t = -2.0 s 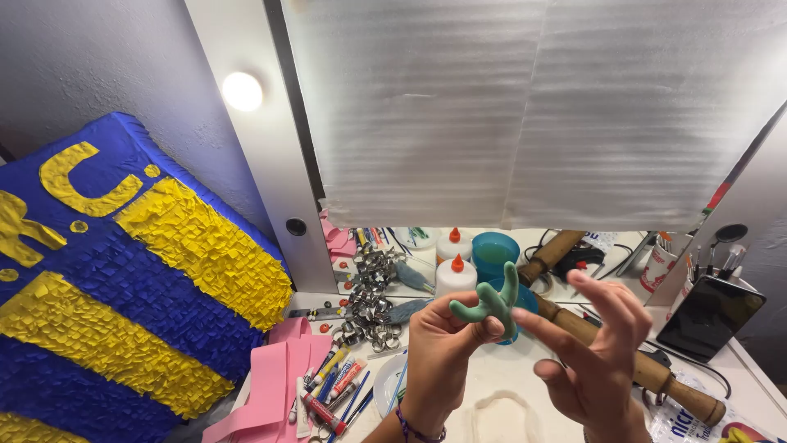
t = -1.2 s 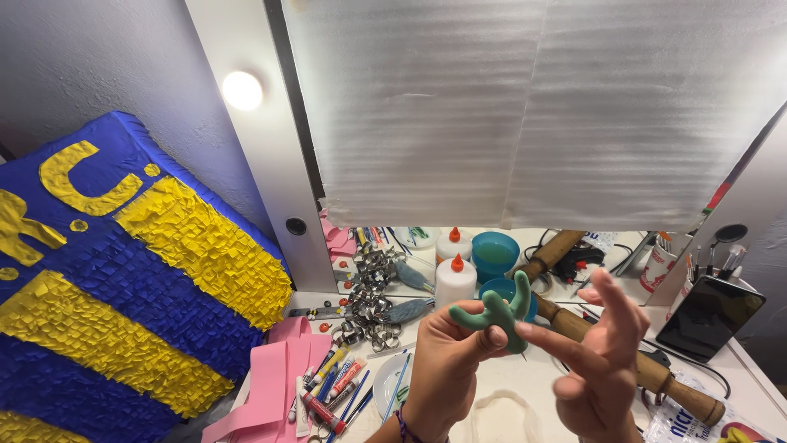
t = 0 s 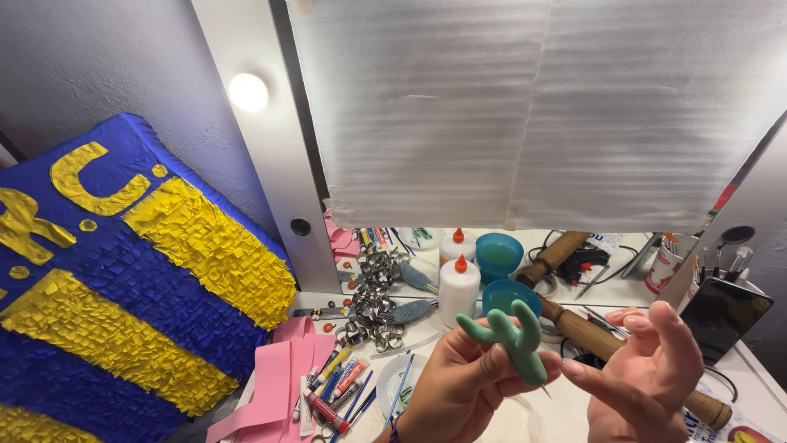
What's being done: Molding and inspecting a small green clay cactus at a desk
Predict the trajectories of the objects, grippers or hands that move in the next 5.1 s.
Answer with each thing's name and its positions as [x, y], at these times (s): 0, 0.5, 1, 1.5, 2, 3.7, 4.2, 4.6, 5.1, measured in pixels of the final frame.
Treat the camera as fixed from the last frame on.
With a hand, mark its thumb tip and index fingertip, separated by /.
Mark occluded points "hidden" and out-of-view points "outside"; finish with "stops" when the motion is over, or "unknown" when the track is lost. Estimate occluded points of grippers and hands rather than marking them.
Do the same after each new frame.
left hand: [506, 349]/[530, 330] [512, 354]/[522, 336] [514, 357]/[531, 336] [515, 356]/[528, 338] [516, 356]/[530, 334] [516, 343]/[524, 300] [522, 348]/[537, 308] [515, 343]/[532, 305] [514, 344]/[528, 302]
right hand: [617, 401]/[566, 369] outside/[549, 354] [623, 426]/[550, 374] [595, 425]/[550, 355] [604, 433]/[543, 362] [583, 432]/[583, 389] [695, 364]/[691, 335] [600, 416]/[605, 369] [693, 394]/[689, 384]

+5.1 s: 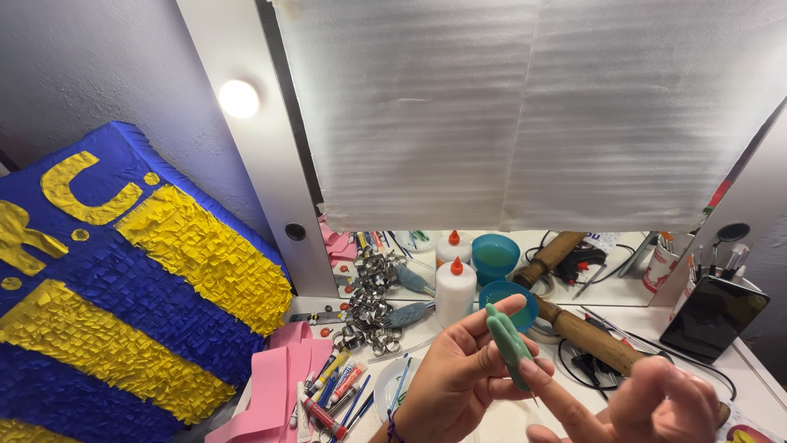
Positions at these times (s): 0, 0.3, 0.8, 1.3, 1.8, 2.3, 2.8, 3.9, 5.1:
green clay cactus: [512, 349] [518, 366] [517, 373] [517, 372] [515, 370] [511, 364] [505, 353] [498, 333] [517, 377]
left hand: [507, 345]/[522, 302] [512, 364]/[533, 309] [508, 368]/[533, 308] [508, 372]/[532, 306] [508, 369]/[528, 305] [505, 365]/[523, 302] [498, 353]/[508, 294] [500, 345]/[499, 313] [523, 387]/[516, 355]
right hand: [687, 393]/[682, 383] [695, 383]/[703, 366] [553, 351]/[684, 347] [539, 354]/[674, 368] [546, 347]/[685, 361] [571, 368]/[681, 366] [548, 363]/[663, 364] [535, 396]/[554, 335] [534, 364]/[543, 347]

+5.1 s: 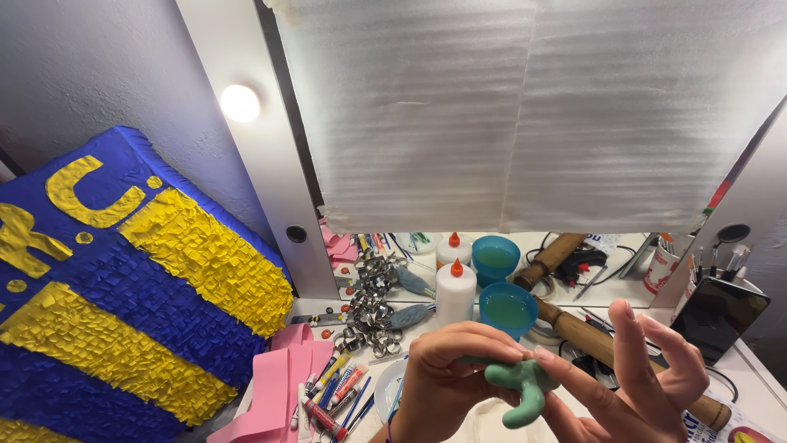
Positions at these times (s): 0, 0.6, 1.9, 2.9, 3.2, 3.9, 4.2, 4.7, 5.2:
green clay cactus: [519, 379] [521, 380] [523, 352] [521, 332] [510, 333] [513, 340] [516, 342] stops
left hand: [525, 389]/[517, 357] [524, 390]/[518, 359] [511, 364]/[506, 344] [524, 355]/[524, 316] [515, 347]/[506, 318] [520, 355]/[512, 320] [520, 359]/[516, 325] [523, 355]/[488, 296] [526, 358]/[451, 282]
right hand: [535, 366]/[544, 349] [533, 378]/[565, 335] [529, 374]/[585, 306] [524, 360]/[567, 303] [519, 365]/[545, 312] [526, 376]/[554, 335] [529, 369]/[537, 327] [525, 371]/[550, 321] [534, 387]/[545, 332]

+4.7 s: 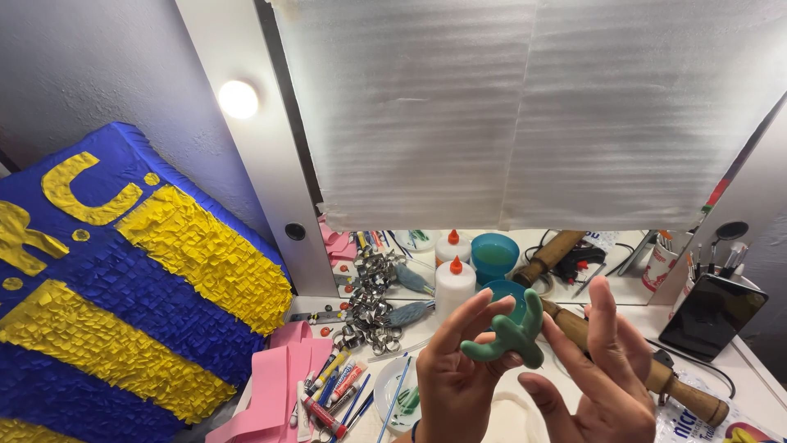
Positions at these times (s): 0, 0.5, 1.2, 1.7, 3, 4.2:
green clay cactus: [515, 340] [518, 343] [515, 344] [513, 341] [518, 345] [530, 377]
left hand: [522, 353]/[487, 294] [525, 356]/[450, 280] [517, 355]/[437, 273] [514, 350]/[433, 272] [509, 354]/[460, 267] [516, 375]/[516, 295]
right hand: [524, 369]/[550, 319] [533, 385]/[544, 330] [554, 385]/[556, 328] [553, 397]/[547, 331] [573, 369]/[580, 336] [585, 408]/[574, 363]

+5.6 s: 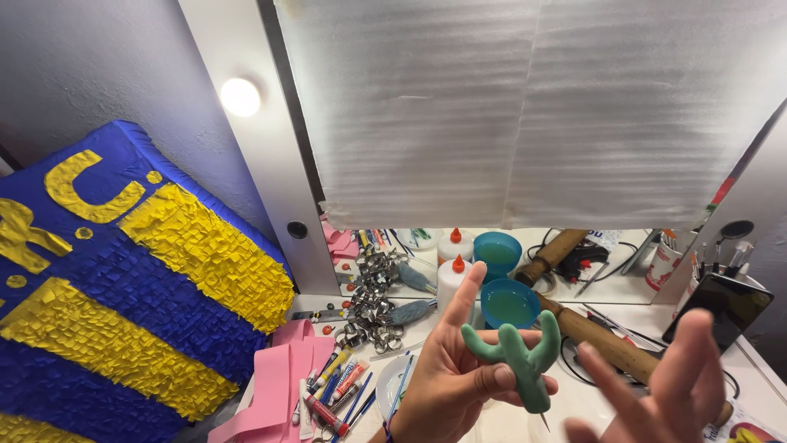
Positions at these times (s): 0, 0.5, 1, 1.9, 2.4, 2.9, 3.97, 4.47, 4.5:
green clay cactus: [523, 364] [523, 364] [524, 358] [514, 352] [512, 348] [513, 348] [510, 335] [507, 342] [506, 342]
left hand: [510, 371]/[477, 267] [516, 373]/[463, 265] [523, 374]/[452, 263] [516, 366]/[425, 263] [519, 362]/[418, 265] [522, 362]/[415, 265] [506, 351]/[426, 269] [512, 358]/[501, 285] [510, 358]/[505, 295]
right hand: [645, 409]/[666, 335] outside/[581, 365] [553, 432]/[611, 387] [586, 413]/[559, 356] outside/[690, 396] outside/[693, 389] [526, 362]/[541, 334] [524, 357]/[544, 329] [524, 358]/[545, 329]

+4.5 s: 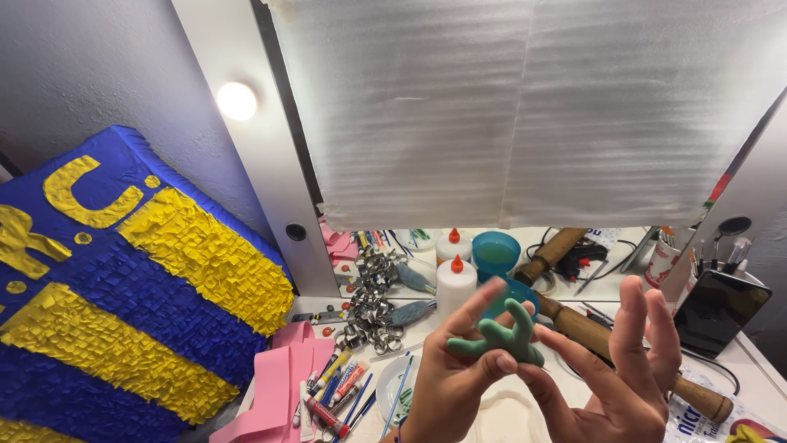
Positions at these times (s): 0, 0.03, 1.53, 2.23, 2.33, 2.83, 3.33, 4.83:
green clay cactus: [508, 341] [507, 341] [530, 368] [532, 368] [533, 369] [532, 376] [532, 380] [547, 342]
left hand: [513, 357]/[502, 284] [512, 357]/[506, 294] [517, 360]/[539, 314] [516, 361]/[533, 314] [517, 362]/[533, 313] [517, 368]/[542, 317] [521, 370]/[546, 321] [538, 363]/[531, 309]
right hand: [526, 355]/[545, 328] [526, 356]/[546, 327] [612, 309]/[591, 318] [561, 405]/[566, 406] [624, 395]/[606, 384] [601, 382]/[559, 372] [562, 381]/[535, 396] [567, 338]/[596, 287]

